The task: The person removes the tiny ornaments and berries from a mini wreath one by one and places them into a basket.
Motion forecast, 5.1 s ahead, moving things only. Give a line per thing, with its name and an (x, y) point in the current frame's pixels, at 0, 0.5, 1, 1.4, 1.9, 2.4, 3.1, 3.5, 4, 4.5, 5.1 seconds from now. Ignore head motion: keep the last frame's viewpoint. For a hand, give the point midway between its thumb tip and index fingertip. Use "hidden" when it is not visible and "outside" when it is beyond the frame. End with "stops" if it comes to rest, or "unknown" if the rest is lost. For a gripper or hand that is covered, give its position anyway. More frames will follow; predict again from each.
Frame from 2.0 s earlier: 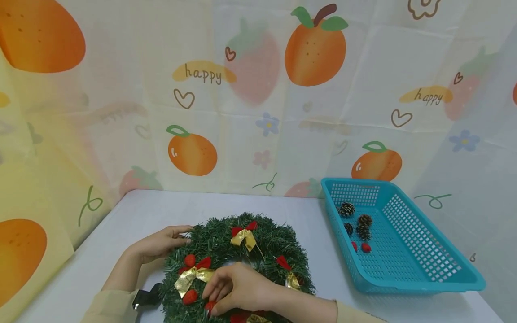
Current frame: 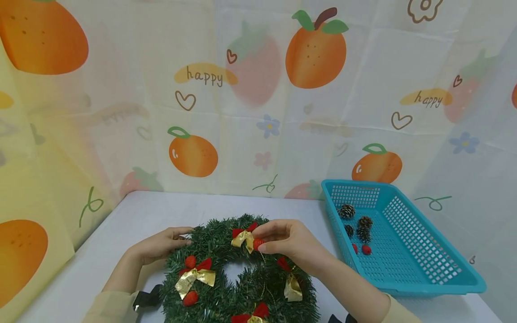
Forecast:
small red berry ornament: (258, 244) (286, 225) (308, 212) (328, 198) (350, 189) (370, 181) (377, 187) (377, 191) (375, 199) (367, 262) (367, 262)
right hand: (252, 239) (281, 221) (302, 208) (323, 196) (347, 185) (366, 176) (374, 182) stops

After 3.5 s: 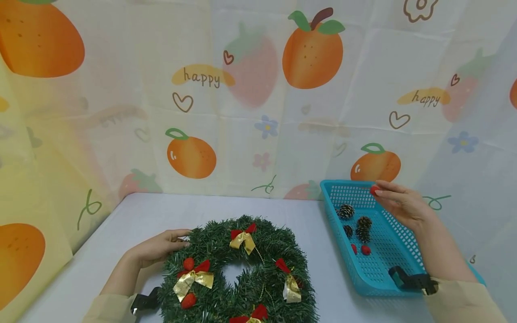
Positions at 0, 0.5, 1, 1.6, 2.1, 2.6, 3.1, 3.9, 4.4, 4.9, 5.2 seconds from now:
small red berry ornament: (375, 191) (373, 199) (365, 263) stops
right hand: (372, 186) (375, 185) (374, 184) (373, 183) (372, 181) (364, 178) (353, 177) (328, 182) (307, 185) (282, 192) (265, 201)

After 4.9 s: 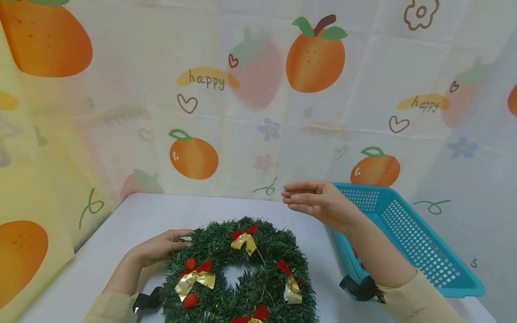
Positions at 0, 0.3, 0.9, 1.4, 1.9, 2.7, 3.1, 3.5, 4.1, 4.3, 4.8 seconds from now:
right hand: (285, 192) (268, 201) (234, 221) (209, 241) (195, 259) (192, 284) (190, 291) (188, 293) (186, 297) (187, 298) (190, 294)

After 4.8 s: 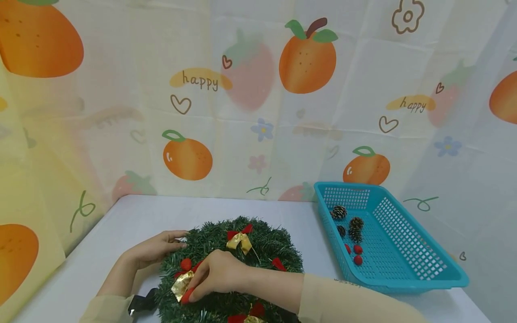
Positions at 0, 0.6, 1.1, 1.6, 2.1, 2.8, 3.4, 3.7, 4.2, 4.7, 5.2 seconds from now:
small red berry ornament: (187, 296) (192, 289) (203, 279) (224, 259) (240, 244) (270, 206) (311, 174) (327, 175) (343, 181) (353, 189) (335, 216)
right hand: (187, 294) (192, 285) (202, 275) (222, 256) (238, 242) (268, 206) (307, 175) (323, 174) (340, 179) (347, 186) (352, 189)

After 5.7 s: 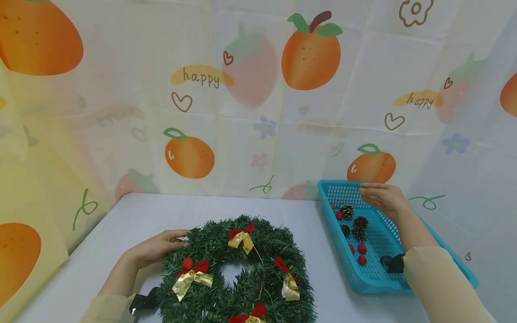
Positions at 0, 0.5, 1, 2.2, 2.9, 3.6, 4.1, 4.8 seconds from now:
right hand: (355, 186) (352, 183) (346, 180) (324, 173) (303, 175) (274, 175) (251, 177) (217, 192)

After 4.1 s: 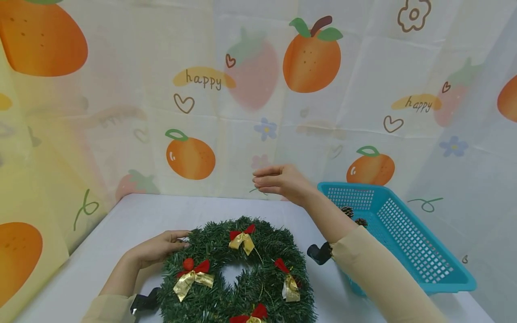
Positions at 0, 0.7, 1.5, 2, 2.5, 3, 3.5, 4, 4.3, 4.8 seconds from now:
right hand: (252, 178) (219, 192) (189, 231) (182, 249) (180, 255) (181, 259) (182, 262) (183, 264) (183, 262) (183, 255)

